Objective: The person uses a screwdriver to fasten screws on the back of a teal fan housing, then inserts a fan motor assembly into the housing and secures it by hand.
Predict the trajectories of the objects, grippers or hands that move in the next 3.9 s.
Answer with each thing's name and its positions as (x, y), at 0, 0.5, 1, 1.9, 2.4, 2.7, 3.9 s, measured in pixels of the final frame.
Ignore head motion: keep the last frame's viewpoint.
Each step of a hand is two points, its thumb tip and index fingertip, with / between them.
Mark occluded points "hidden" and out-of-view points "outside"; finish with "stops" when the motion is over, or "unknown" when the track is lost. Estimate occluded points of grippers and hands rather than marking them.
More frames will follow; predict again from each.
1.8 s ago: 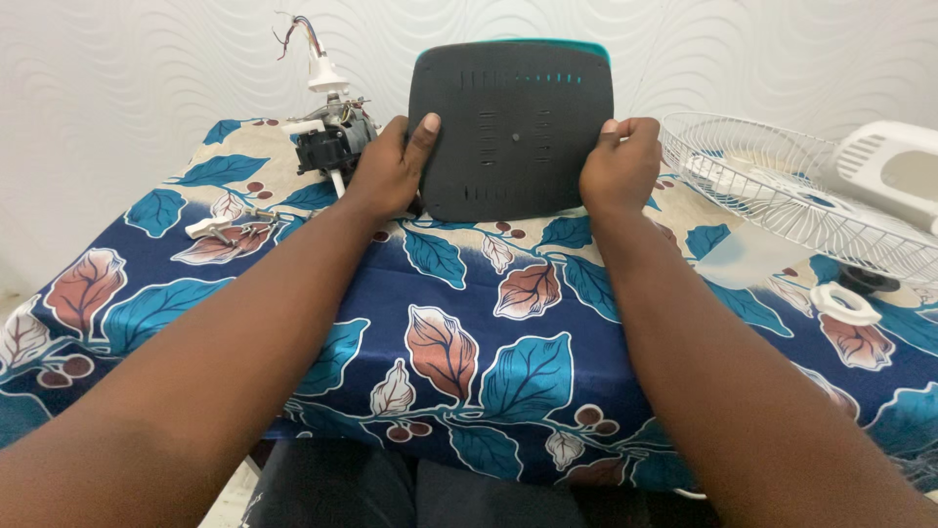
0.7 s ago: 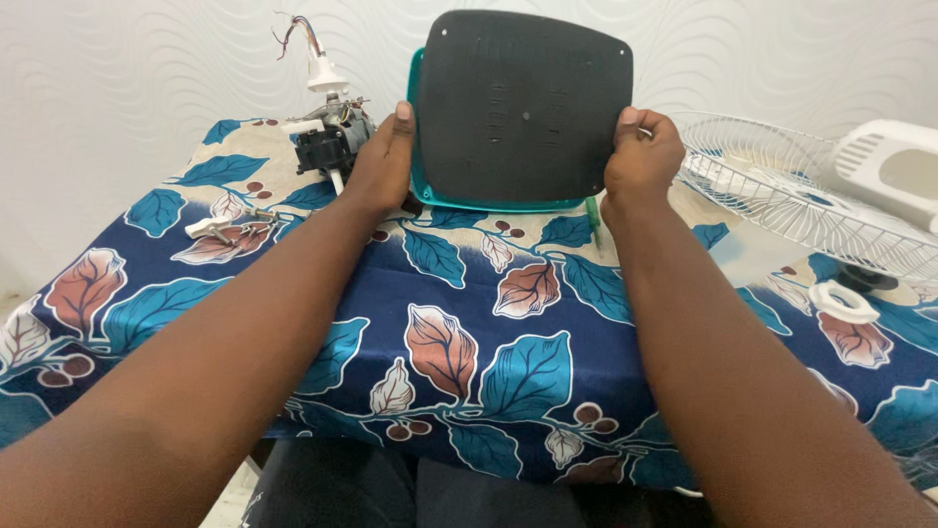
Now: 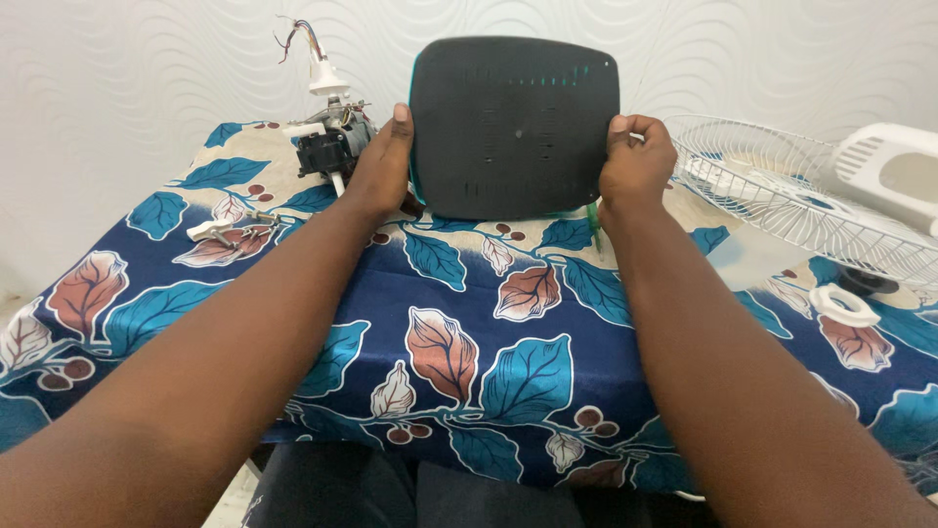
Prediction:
black vented base plate: (514, 128) (512, 131) (502, 127) (507, 139) (496, 115) (486, 97) (519, 122)
left hand: (399, 107)/(427, 114) (416, 108)/(432, 134) (407, 109)/(424, 134) (410, 98)/(385, 56) (390, 86)/(401, 97) (372, 87)/(385, 95) (395, 86)/(400, 107)
right hand: (615, 118)/(615, 126) (613, 119)/(618, 131) (602, 113)/(581, 126) (624, 97)/(618, 113) (609, 92)/(608, 94) (555, 129)/(559, 104) (612, 98)/(608, 97)

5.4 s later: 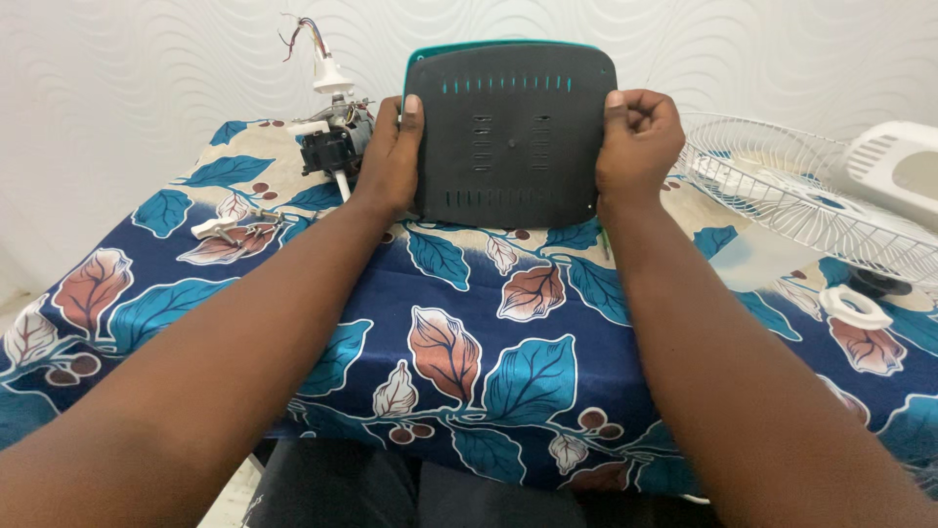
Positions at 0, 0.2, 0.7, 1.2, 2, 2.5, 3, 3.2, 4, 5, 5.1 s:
left hand: (411, 100)/(426, 107) (413, 102)/(426, 111) (417, 103)/(428, 113) (416, 105)/(428, 115) (411, 103)/(430, 111) (406, 100)/(426, 115) (406, 98)/(445, 98) (407, 106)/(440, 106) (399, 97)/(447, 112) (429, 110)/(444, 117) (430, 110)/(446, 119)
right hand: (614, 95)/(620, 100) (618, 93)/(621, 99) (625, 89)/(627, 94) (612, 88)/(620, 91) (596, 102)/(614, 83) (602, 93)/(592, 129) (617, 100)/(611, 114) (618, 102)/(630, 118) (647, 87)/(626, 119) stops

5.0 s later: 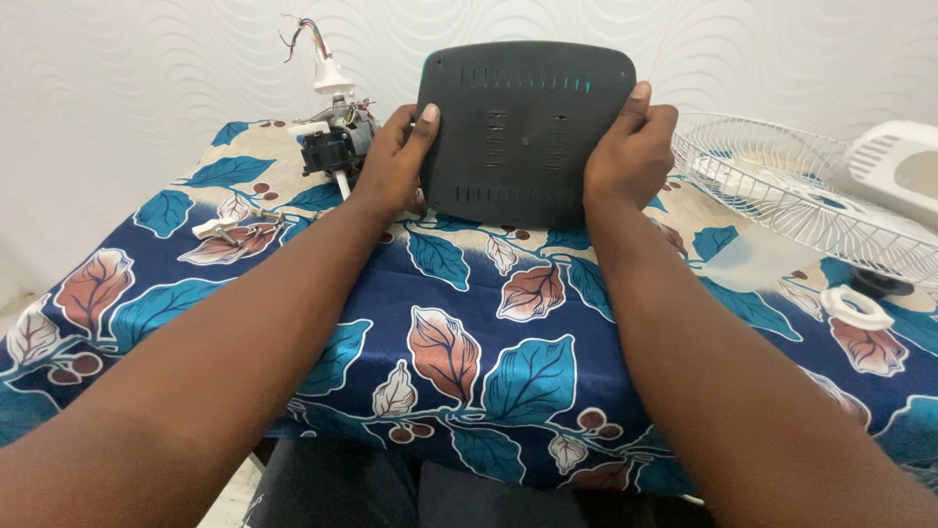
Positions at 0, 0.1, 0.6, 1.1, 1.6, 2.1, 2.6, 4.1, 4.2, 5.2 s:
black vented base plate: (523, 136) (524, 136) (518, 134) (509, 133) (502, 137) (509, 137) (506, 137) stops
left hand: (429, 110)/(444, 117) (429, 110)/(445, 119) (420, 109)/(445, 125) (412, 102)/(431, 123) (409, 101)/(421, 121) (461, 140)/(431, 115) (463, 141)/(426, 119) (448, 126)/(424, 123) (450, 128)/(422, 122) (358, 237)/(347, 234)
right hand: (643, 86)/(631, 125) (642, 88)/(631, 125) (614, 90)/(613, 88) (615, 76)/(601, 115) (584, 97)/(568, 122) (570, 105)/(572, 121) (543, 121)/(568, 123) (549, 117)/(559, 132) stops

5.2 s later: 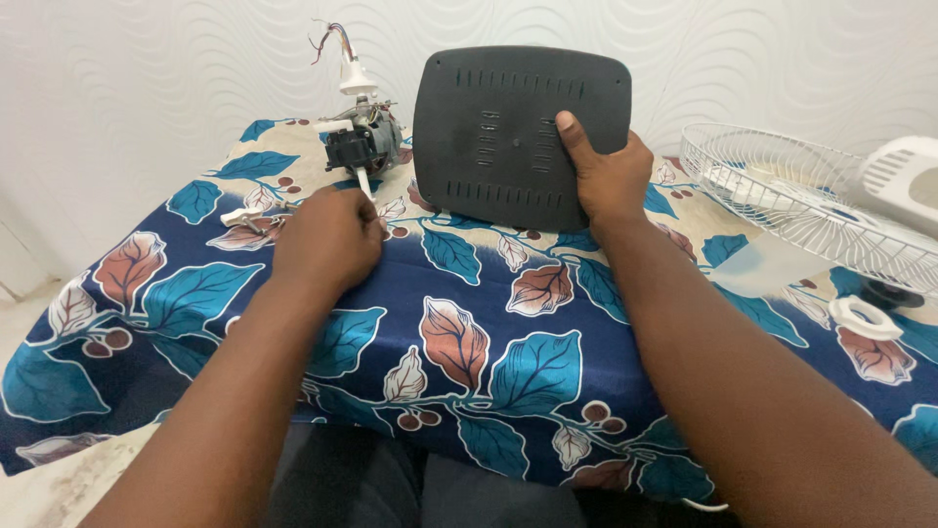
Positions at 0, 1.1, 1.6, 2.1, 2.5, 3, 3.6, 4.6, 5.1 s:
black vented base plate: (519, 139) (520, 141) (522, 139) (519, 143) (520, 144) (521, 141) (555, 118) (546, 122) (547, 123)
left hand: (378, 227)/(367, 224) (290, 234)/(261, 221) (294, 236)/(275, 210) (295, 223)/(295, 213) (297, 207)/(294, 205) (369, 188)/(368, 177) (442, 147)/(441, 127) (441, 153)/(441, 131) (441, 157)/(432, 159)
right hand: (562, 117)/(580, 135) (573, 109)/(580, 134) (577, 110)/(582, 139) (574, 112)/(578, 139) (575, 113)/(579, 136) (576, 111)/(582, 136) (615, 105)/(633, 140) (604, 104)/(608, 136) (605, 104)/(609, 134)

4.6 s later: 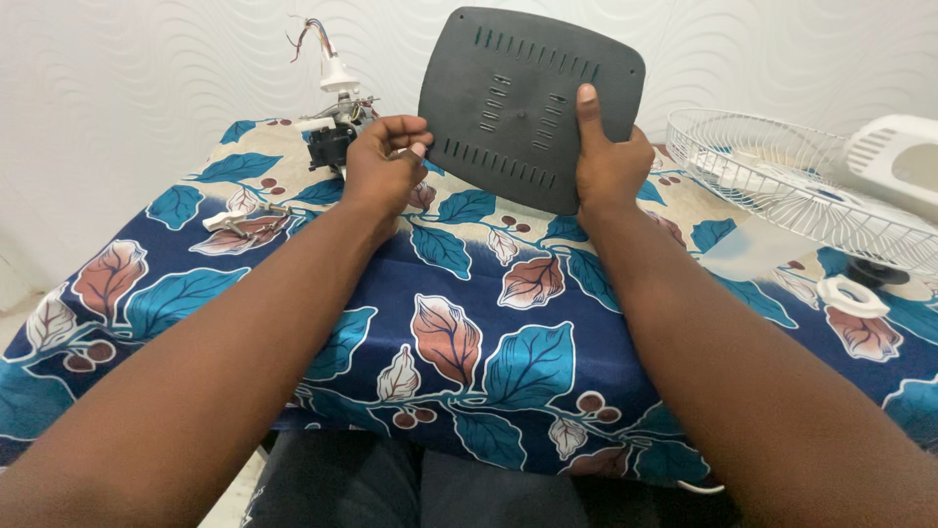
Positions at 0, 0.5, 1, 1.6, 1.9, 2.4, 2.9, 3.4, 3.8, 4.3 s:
black vented base plate: (528, 111) (529, 112) (526, 112) (527, 109) (527, 112) (529, 111) (521, 121) (522, 122) (513, 115) (480, 102)
teal fan housing: (526, 111) (527, 112) (524, 112) (525, 109) (526, 112) (528, 111) hidden hidden hidden (454, 102)
left hand: (423, 146)/(421, 124) (422, 150)/(413, 152) (431, 154)/(411, 161) (430, 156)/(411, 164) (426, 155)/(424, 146) (430, 154)/(418, 150) (429, 129)/(401, 119) (457, 99)/(459, 114) (446, 107)/(431, 112) (424, 107)/(406, 108)
right hand: (585, 90)/(590, 124) (586, 90)/(591, 122) (584, 92)/(591, 122) (586, 90)/(593, 118) (584, 92)/(594, 119) (586, 88)/(591, 116) (581, 90)/(585, 118) (583, 93)/(595, 114) (577, 104)/(603, 124) (566, 188)/(573, 183)

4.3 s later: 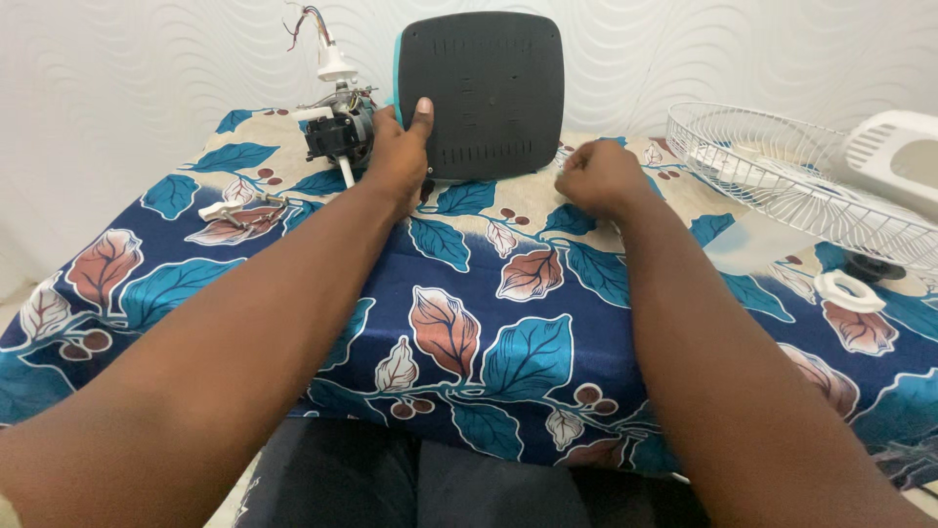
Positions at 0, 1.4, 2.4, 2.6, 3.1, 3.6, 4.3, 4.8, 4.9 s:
teal fan housing: (454, 97) (406, 91) (405, 89) (404, 89) (406, 91) stops
green screwdriver: hidden (483, 163) (478, 161) (474, 163) (471, 166) (476, 168) (474, 172) (465, 174) (466, 175)
left hand: (425, 101)/(406, 102) (438, 108)/(438, 123) (440, 106)/(439, 123) (439, 104)/(440, 122) (441, 109)/(440, 131) (443, 113)/(441, 135) (441, 118)/(438, 138) (440, 117)/(436, 141) (440, 112)/(438, 133)
right hand: (566, 184)/(574, 179) (478, 169)/(483, 157) (460, 161)/(487, 149) (468, 160)/(495, 171) (461, 169)/(480, 165) (470, 174)/(484, 162) (467, 181)/(480, 168) (461, 184)/(479, 167) (468, 184)/(477, 163)

